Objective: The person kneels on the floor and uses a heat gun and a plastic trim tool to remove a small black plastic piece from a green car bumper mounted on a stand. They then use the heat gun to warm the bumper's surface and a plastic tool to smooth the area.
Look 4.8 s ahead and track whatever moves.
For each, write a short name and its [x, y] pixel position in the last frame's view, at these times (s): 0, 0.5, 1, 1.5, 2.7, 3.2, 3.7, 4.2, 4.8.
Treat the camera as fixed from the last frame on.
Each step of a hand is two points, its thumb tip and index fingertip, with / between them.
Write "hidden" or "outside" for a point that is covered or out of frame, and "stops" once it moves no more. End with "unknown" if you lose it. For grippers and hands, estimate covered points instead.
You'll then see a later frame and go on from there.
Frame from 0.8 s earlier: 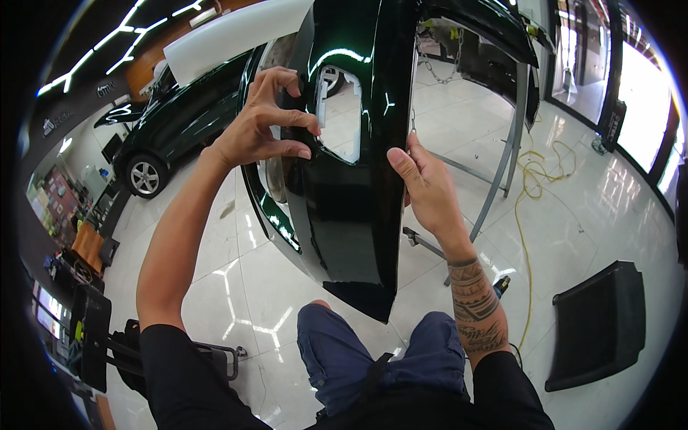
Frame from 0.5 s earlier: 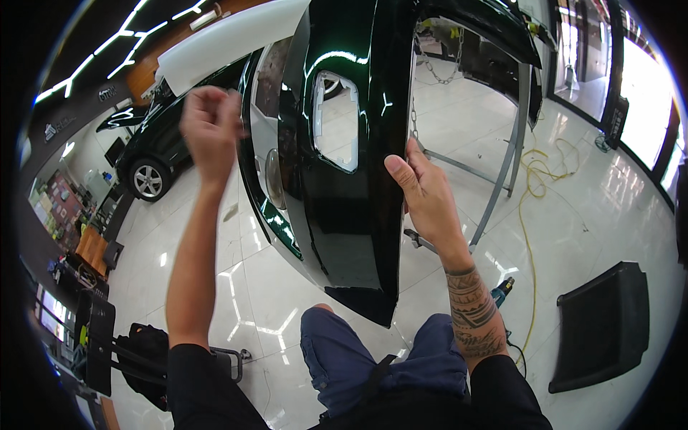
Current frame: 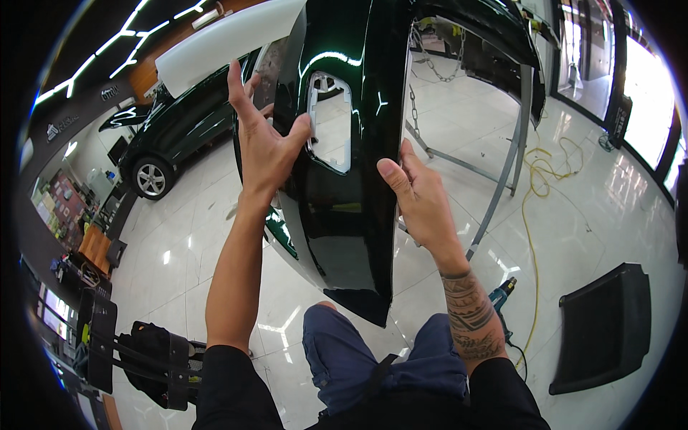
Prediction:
left hand: [306, 119]/[235, 62] [291, 65]/[226, 35] [287, 149]/[314, 121] [302, 190]/[313, 134] [382, 173]/[320, 121] [391, 104]/[305, 54] [322, 70]/[317, 34] [296, 97]/[282, 67] [311, 188]/[267, 148]
right hand: [382, 159]/[400, 147] [382, 160]/[400, 143] [384, 157]/[398, 148] [388, 155]/[399, 149] [390, 158]/[389, 145] [391, 167]/[388, 153] [432, 226]/[433, 202] [497, 347]/[511, 338] [489, 326]/[498, 318]

